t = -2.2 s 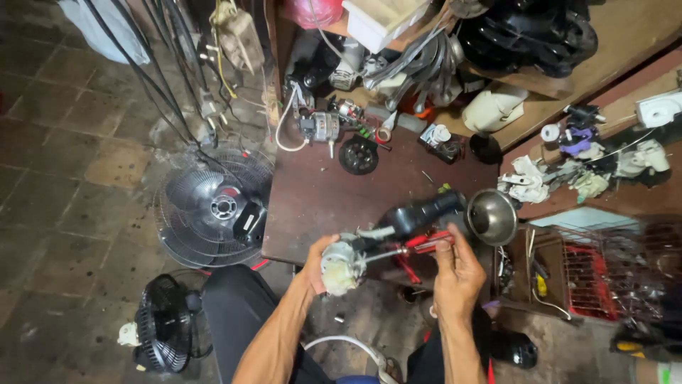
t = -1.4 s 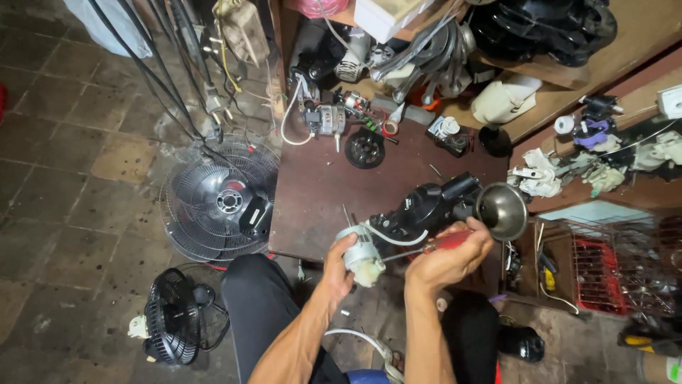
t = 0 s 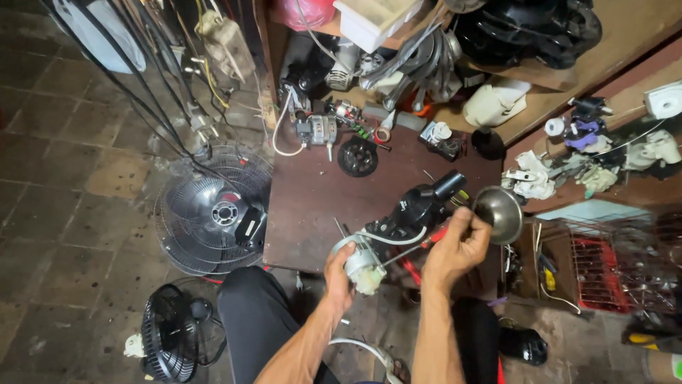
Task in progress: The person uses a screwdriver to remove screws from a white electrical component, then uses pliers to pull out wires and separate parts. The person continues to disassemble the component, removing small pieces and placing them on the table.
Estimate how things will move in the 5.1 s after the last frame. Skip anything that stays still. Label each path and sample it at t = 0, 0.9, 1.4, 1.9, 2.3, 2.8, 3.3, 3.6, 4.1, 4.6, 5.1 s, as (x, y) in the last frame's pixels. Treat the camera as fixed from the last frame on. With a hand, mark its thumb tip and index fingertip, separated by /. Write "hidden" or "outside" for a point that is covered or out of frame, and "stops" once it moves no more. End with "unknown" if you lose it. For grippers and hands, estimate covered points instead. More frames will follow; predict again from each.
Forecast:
black plastic fan neck bracket: (420, 207) (400, 199) (402, 197) (397, 196) (393, 194) (395, 195) (396, 196) (398, 197) (400, 196) (396, 189) (390, 185)
red-handled screwdriver: (425, 242) (440, 232) (442, 224) (488, 212) (488, 213) (469, 208) (453, 209) (449, 211) (445, 210) (432, 212) (428, 218)
left hand: (353, 244)/(351, 245) (344, 238)/(352, 244) (341, 240)/(352, 241) (338, 238)/(350, 238) (337, 237)/(350, 236) (338, 237)/(349, 236) (339, 230)/(352, 237) (341, 231)/(353, 237) (344, 232)/(355, 237) (340, 230)/(351, 234) (339, 228)/(351, 231)
right hand: (466, 211)/(463, 216) (429, 213)/(440, 198) (439, 207)/(444, 195) (436, 210)/(440, 191) (430, 207)/(432, 189) (423, 206)/(436, 190) (439, 206)/(441, 189) (436, 208)/(444, 189) (427, 207)/(443, 188) (401, 217)/(429, 196) (387, 229)/(391, 233)

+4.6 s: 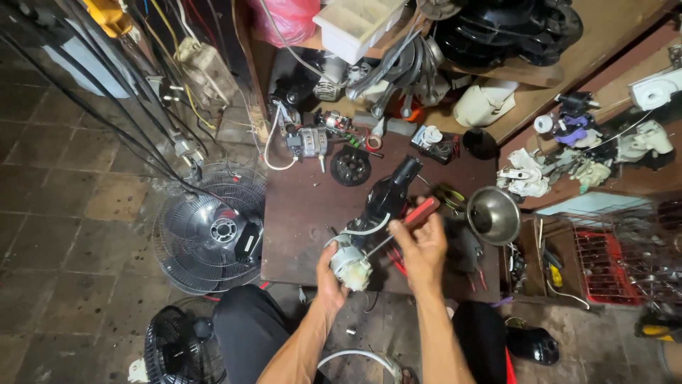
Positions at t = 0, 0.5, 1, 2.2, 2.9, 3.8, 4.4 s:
silver fan motor with white gearbox: (351, 267) (349, 266) (342, 265) (331, 260) (328, 260) (331, 258) (334, 250)
black plastic fan neck bracket: (389, 195) (379, 191) (362, 185) (357, 182) (377, 208) (383, 213) (382, 205)
red-handled screwdriver: (403, 227) (403, 232) (362, 234) (351, 203) stops
left hand: (335, 241)/(348, 243) (335, 238)/(347, 241) (325, 242)/(338, 244) (318, 239)/(314, 245) (333, 242)/(313, 245) (331, 240)/(313, 244) (363, 268)/(310, 243)
right hand: (393, 224)/(420, 201) (382, 237)/(386, 240) (362, 246)/(355, 240) (348, 250)/(355, 240) (354, 258)/(363, 257) (352, 260)/(358, 260) (367, 249)/(375, 247)

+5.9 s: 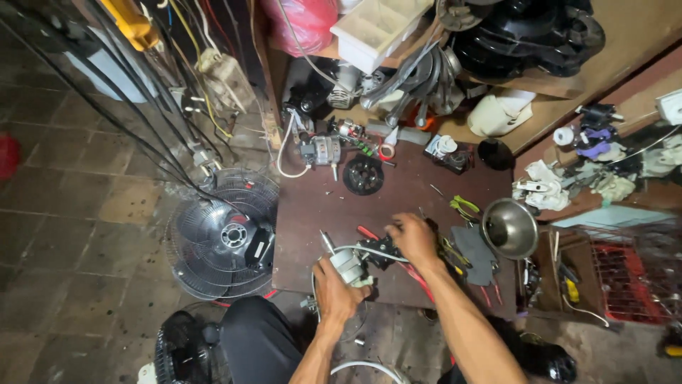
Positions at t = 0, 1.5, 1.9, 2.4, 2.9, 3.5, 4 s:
red-handled screwdriver: (370, 234) (369, 195) (363, 187) (358, 185) (384, 193) (374, 199) (382, 199)
left hand: (370, 290)/(331, 260) (380, 272)/(328, 258) (382, 257)/(325, 257) (377, 265)/(319, 260) stops
right hand: (388, 227)/(394, 217) (377, 197)/(387, 188) (368, 200)/(378, 189) (365, 202)/(360, 197) (419, 203)/(392, 215) (414, 211)/(388, 226) (418, 216)/(390, 230)

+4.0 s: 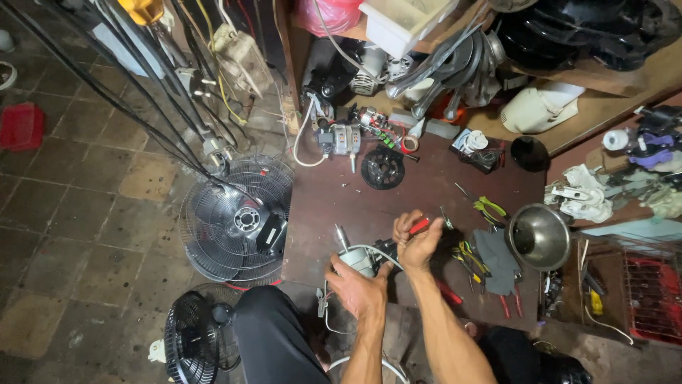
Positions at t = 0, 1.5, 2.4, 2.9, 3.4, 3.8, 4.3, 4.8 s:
black plastic fan neck bracket: (388, 251) (388, 251) (388, 251) (388, 251) (388, 251) (388, 251) (425, 244) (425, 233)
red-handled screwdriver: (416, 228) hidden hidden hidden hidden hidden hidden (387, 242)
left hand: (390, 265)/(334, 255) (394, 269)/(337, 255) (394, 269)/(338, 257) (394, 269)/(338, 256) (392, 271)/(338, 257) (391, 272)/(338, 256) (384, 281)/(347, 258) (372, 286)/(335, 262)
right hand: (441, 220)/(409, 232) (400, 248)/(417, 254) (406, 249)/(416, 260) (415, 258)/(410, 258) (403, 248)/(408, 249) (395, 263)/(396, 240) (401, 283)/(398, 240) (403, 267)/(398, 246)

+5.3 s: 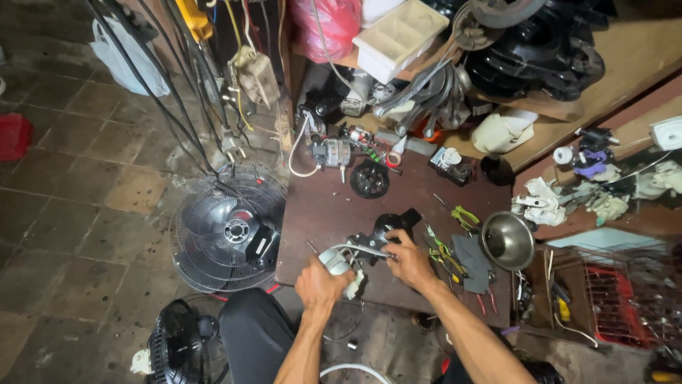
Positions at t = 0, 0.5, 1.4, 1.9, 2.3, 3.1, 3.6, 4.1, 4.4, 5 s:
silver fan motor with white gearbox: (338, 267) (340, 268) (349, 270) (354, 267) (358, 270) (365, 278) (363, 281) (361, 284) (357, 287) (358, 290)
black plastic fan neck bracket: (390, 229) (397, 234) (400, 210) (398, 203) (403, 202) (425, 202) (427, 210) (427, 212) (428, 216) (429, 218)
red-handled screwdriver: hidden hidden (415, 275) (402, 244) (404, 243) (422, 242) (422, 249) (422, 252) (421, 257) (421, 258)
left hand: (353, 274)/(320, 264) (354, 280)/(322, 264) (359, 269)/(331, 259) (367, 269)/(341, 256) (367, 267)/(347, 254) (366, 264)/(363, 261) (368, 271)/(358, 267) (362, 269)/(359, 270) (353, 267)/(355, 280) (354, 270)/(360, 281)
right hand: (388, 262)/(384, 254) (401, 271)/(383, 230) (378, 223)/(380, 221) (382, 215)/(391, 228) (384, 224)/(400, 229) (419, 224)/(424, 217) (416, 227)/(423, 227) (418, 231)/(424, 230) (421, 236)/(427, 240) (421, 238)/(430, 240)

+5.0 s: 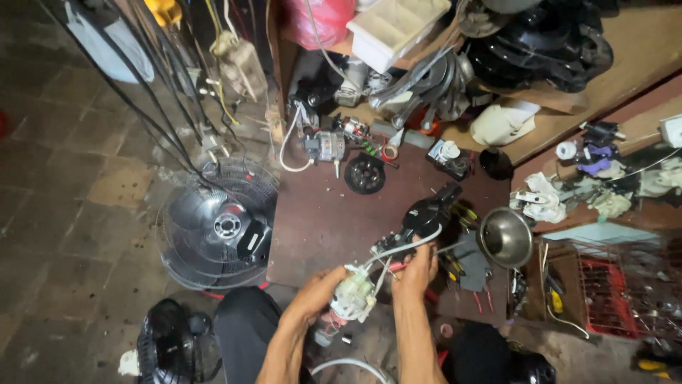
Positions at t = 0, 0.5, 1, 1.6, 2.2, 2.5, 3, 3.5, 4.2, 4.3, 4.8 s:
silver fan motor with white gearbox: (353, 294) (352, 299) (353, 301) (340, 267) (335, 259) (344, 266) (347, 271) (350, 269) (360, 272) stops
black plastic fan neck bracket: (426, 218) (426, 222) (429, 220) (420, 226) (407, 229) (408, 228) (408, 229) (408, 229) (405, 218) (406, 216) (399, 218)
red-handled screwdriver: (418, 259) (416, 263) (419, 263) (404, 253) (394, 259) (410, 271) (422, 294) (420, 290) (417, 283) stops
left hand: (349, 273)/(354, 285) (354, 279)/(342, 288) (354, 284)/(347, 288) (342, 261)/(322, 267) (344, 264)/(316, 251) (357, 280)/(328, 258) (358, 284)/(330, 275) (360, 280)/(331, 263) (370, 292)/(352, 260) (369, 292)/(356, 256) (365, 281)/(349, 246)
right hand: (418, 239)/(427, 241) (418, 242)/(425, 245) (418, 242)/(426, 243) (415, 236)/(414, 244) (398, 237)/(400, 246) (402, 246)/(397, 251) (414, 295)/(416, 282) (401, 259)/(416, 245) (365, 222)/(367, 221) (366, 220)/(365, 218) (378, 247)/(373, 239)

